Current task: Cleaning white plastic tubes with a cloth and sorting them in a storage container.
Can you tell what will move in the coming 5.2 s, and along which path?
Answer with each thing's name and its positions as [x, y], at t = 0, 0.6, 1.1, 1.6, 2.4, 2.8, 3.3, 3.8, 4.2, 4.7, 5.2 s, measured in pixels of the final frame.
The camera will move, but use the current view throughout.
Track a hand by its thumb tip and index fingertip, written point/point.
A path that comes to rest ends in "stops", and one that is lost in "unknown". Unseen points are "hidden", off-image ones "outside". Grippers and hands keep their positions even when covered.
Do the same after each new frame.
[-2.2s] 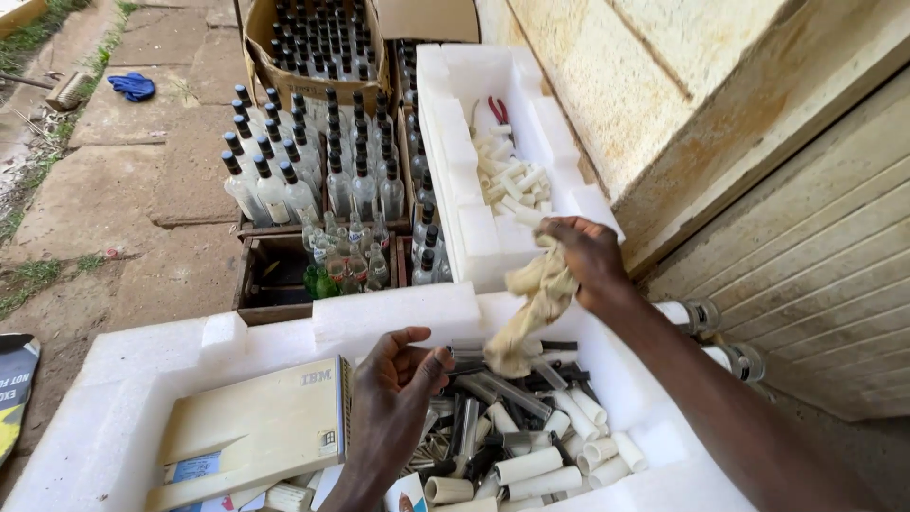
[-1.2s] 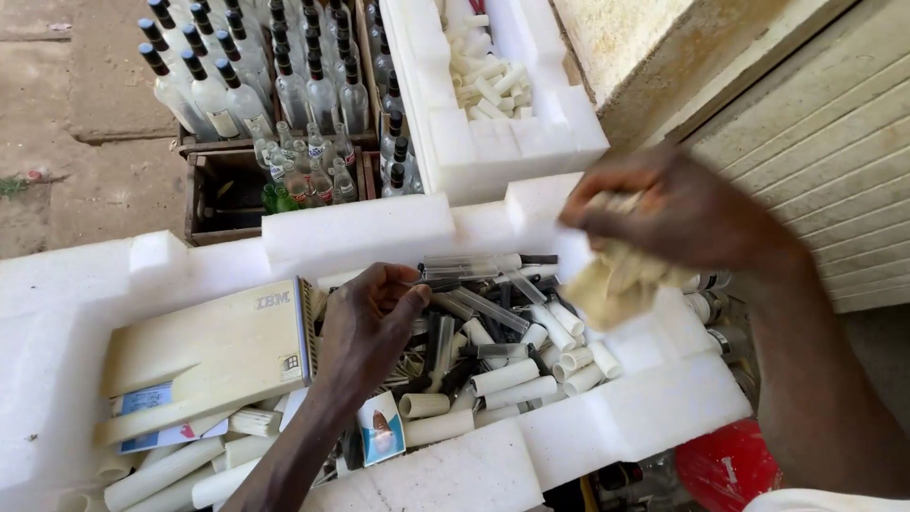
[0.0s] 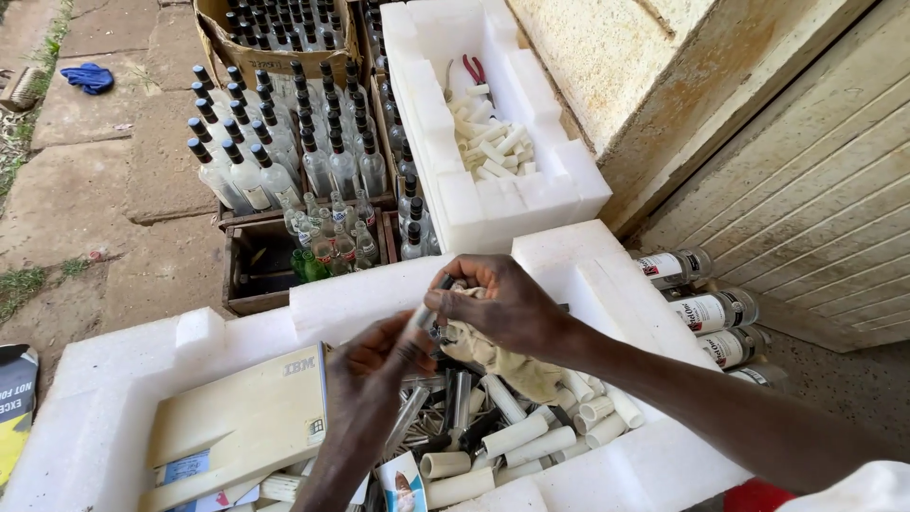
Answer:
beige cleaning cloth: [505, 361] [473, 388] [483, 383] [493, 383] [550, 368] [549, 378] [576, 363] [532, 380] [507, 373] [502, 358] [437, 348]
white ribbed plastic tube: [515, 435] [515, 435] [515, 435] [515, 435] [515, 435] [515, 435] [515, 435] [485, 394] [428, 350] [357, 322] [393, 366]
clear tube with black tip: [427, 313] [401, 321] [406, 332] [400, 333] [463, 328] [458, 329] [469, 328] [469, 328] hidden hidden hidden
left hand: [423, 343]/[424, 318] [396, 325]/[390, 290] [387, 314]/[393, 306] [377, 311]/[384, 306] [423, 332]/[430, 360] [408, 333]/[418, 331] [433, 346]/[438, 340] [427, 339]/[442, 336] [415, 329]/[433, 316] [345, 303]/[339, 284] [396, 318]/[429, 319]
right hand: [429, 305]/[429, 308] [427, 327]/[405, 349] [431, 335]/[428, 359] [432, 338]/[453, 384] [503, 333]/[505, 345] [491, 341]/[473, 319] [567, 375]/[567, 371] [511, 399]/[505, 386] [443, 366]/[415, 353] [463, 336]/[451, 328] [407, 341]/[425, 258]

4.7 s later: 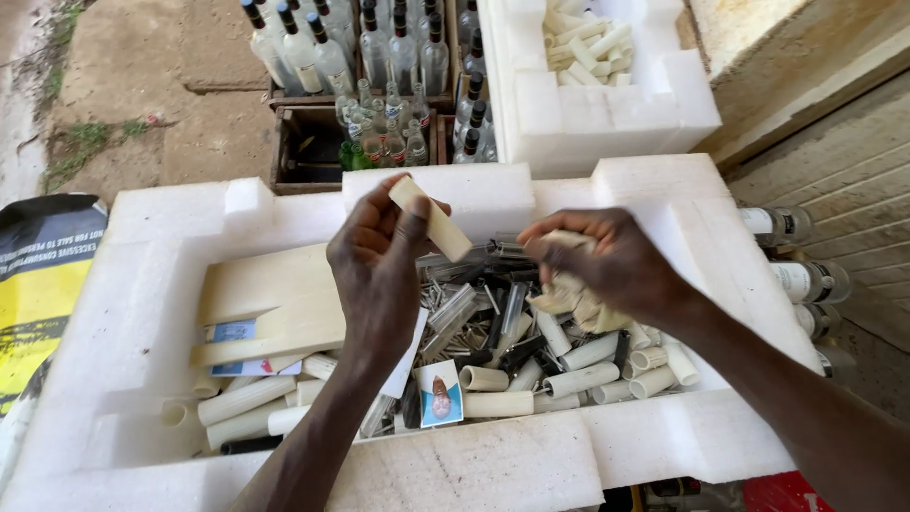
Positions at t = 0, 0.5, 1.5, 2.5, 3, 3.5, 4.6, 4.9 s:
beige cleaning cloth: [576, 289] [508, 265] [446, 268] [448, 277] [445, 268] [475, 259] [518, 298] [503, 303]
white ribbed plastic tube: [431, 219] [462, 272] [466, 239] [462, 254] [451, 269] [443, 265] [452, 262] [453, 266]
left hand: [418, 195]/[409, 174] [465, 224]/[498, 233] [413, 209]/[472, 222] [406, 202]/[468, 225] [402, 203]/[447, 203] [415, 202]/[465, 209] [405, 210]/[441, 195] [418, 209]/[442, 197]
right hand: [537, 257]/[522, 246] [480, 251]/[509, 160] [458, 285]/[444, 242] [454, 304]/[434, 269] [457, 296]/[439, 257] [454, 282]/[456, 221] [484, 237]/[470, 206] [463, 266]/[462, 246]

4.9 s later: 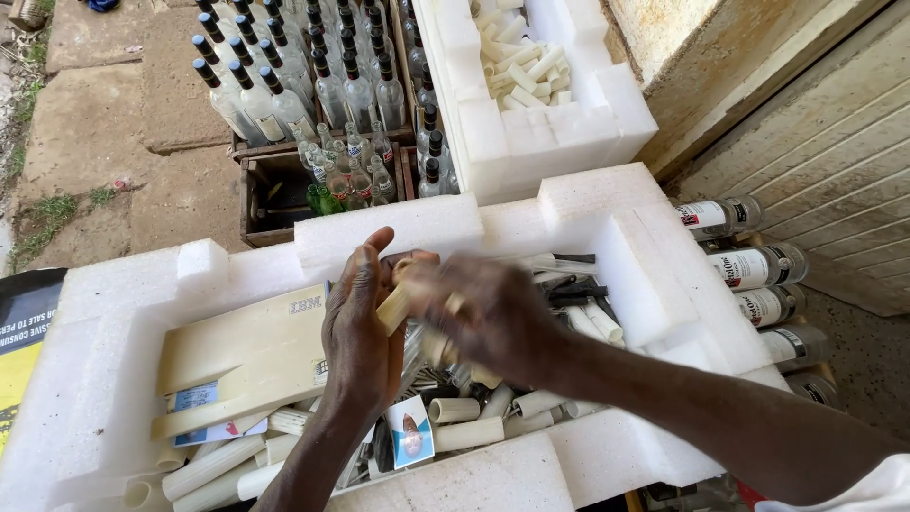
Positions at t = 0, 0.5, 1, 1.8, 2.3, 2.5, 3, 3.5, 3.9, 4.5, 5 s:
beige cleaning cloth: [448, 334] [420, 385] [424, 373] [452, 333] [445, 340] [457, 336] [448, 321] [479, 319] [495, 323] [511, 341] [509, 338]
white ribbed plastic tube: [398, 303] [414, 299] [411, 294] [428, 278] [412, 280] [426, 281] [430, 276] [429, 276] [450, 288] [465, 313] [466, 310]
left hand: [358, 252]/[388, 235] [359, 260]/[379, 229] [356, 258]/[373, 225] [417, 275]/[437, 250] [403, 274]/[415, 232] [409, 279]/[417, 232] [422, 295]/[413, 228] [421, 302]/[411, 220] [456, 330]/[419, 219] [477, 339]/[424, 221] [478, 344]/[423, 222]
right hand: [403, 303]/[403, 283] [396, 348]/[368, 291] [400, 347]/[377, 293] [425, 305]/[419, 247] [425, 312]/[414, 242] [425, 298]/[420, 263] [429, 306]/[415, 252] [454, 275]/[427, 219] [459, 243]/[427, 238] [457, 282]/[425, 274] [450, 267]/[443, 257]

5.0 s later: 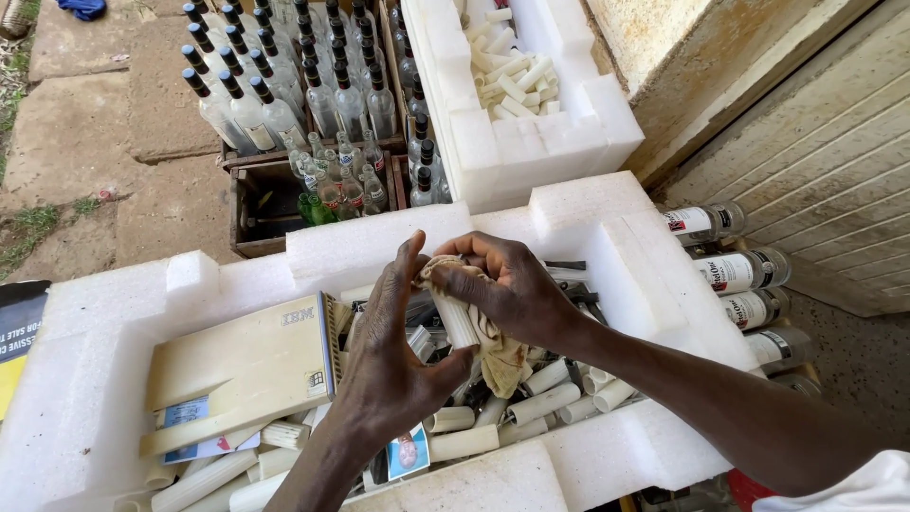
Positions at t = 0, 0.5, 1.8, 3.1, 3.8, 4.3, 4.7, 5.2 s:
beige cleaning cloth: [498, 346] [494, 348] [484, 358] [486, 356] [500, 354] [489, 363] stops
white ribbed plastic tube: [455, 319] [453, 322] [433, 288] [444, 293] [458, 314] [452, 324] [454, 296] [452, 306]
left hand: [467, 352]/[411, 231] [465, 347]/[410, 232] [453, 330]/[420, 263] [466, 334]/[432, 243] [480, 354]/[455, 256] [468, 354]/[443, 264] [478, 341]/[447, 249] [471, 349]/[438, 254]
right hand: [438, 276]/[431, 265] [425, 298]/[410, 302] [435, 270]/[425, 317] [431, 267]/[438, 312] [444, 258]/[420, 264] [427, 295]/[422, 310] [452, 253]/[425, 313] [434, 291]/[463, 322]

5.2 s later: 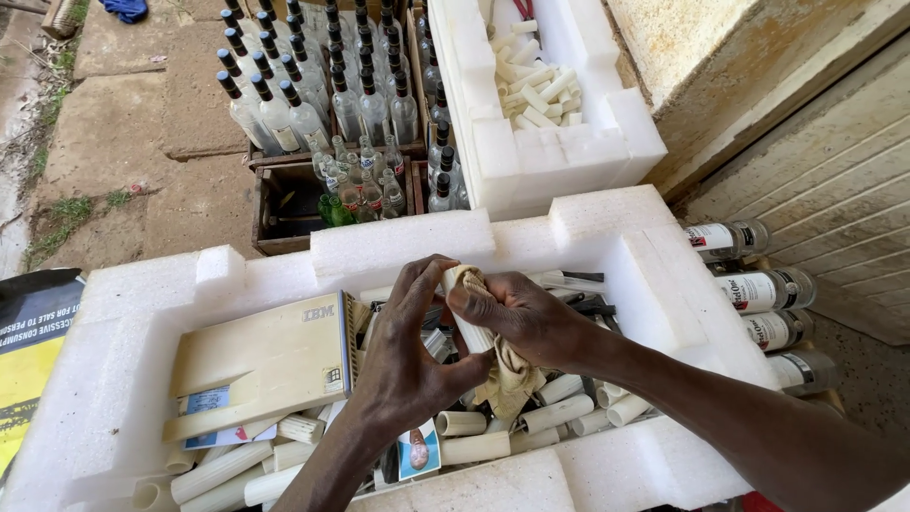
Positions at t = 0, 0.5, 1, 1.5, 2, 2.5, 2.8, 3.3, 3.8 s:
beige cleaning cloth: [508, 367] [508, 318] [494, 334] [502, 345] [513, 341] [512, 349] [513, 347] [508, 336] [507, 355]
white ribbed plastic tube: [469, 313] [454, 300] [446, 295] [450, 301] [469, 314] [462, 315] [465, 316] [446, 297] [440, 296]
left hand: [486, 356]/[457, 261] [485, 337]/[446, 260] [475, 339]/[427, 250] [483, 338]/[431, 236] [498, 356]/[441, 238] [490, 353]/[438, 239] [492, 356]/[437, 240] [483, 332]/[412, 233] [478, 332]/[408, 229]
right hand: [453, 297]/[479, 329] [487, 229]/[470, 237] [460, 304]/[447, 260] [474, 306]/[427, 266] [467, 275]/[450, 301] [465, 296]/[422, 289] [464, 275]/[437, 292] [486, 311]/[484, 301] [473, 314]/[468, 316]

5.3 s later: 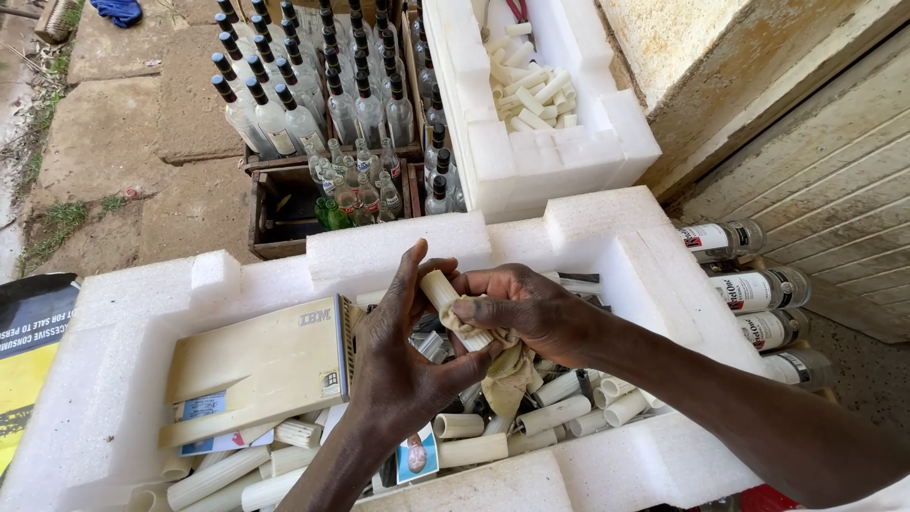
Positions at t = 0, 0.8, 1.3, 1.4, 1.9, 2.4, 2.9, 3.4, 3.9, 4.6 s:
beige cleaning cloth: [505, 363] [500, 366] [507, 365] [509, 372] [510, 385] [509, 363] [512, 383] [508, 369] stops
white ribbed plastic tube: [454, 309] [449, 308] [466, 321] [459, 314] [468, 321] [469, 317] [463, 307] [469, 302] stops
left hand: [485, 350]/[422, 240] [478, 352]/[427, 242] [481, 358]/[433, 240] [485, 353]/[430, 237] [478, 364]/[440, 244] [497, 357]/[428, 236] [490, 350]/[444, 258] [501, 340]/[470, 268] [503, 347]/[470, 254] [504, 342]/[468, 264]
right hand: [456, 311]/[429, 322] [462, 335]/[425, 326] [452, 286]/[413, 303] [457, 316]/[447, 337] [440, 307]/[414, 319] [463, 261]/[436, 321] [446, 298]/[474, 332] [470, 265]/[436, 281] [473, 252]/[446, 276] [465, 281]/[424, 294]

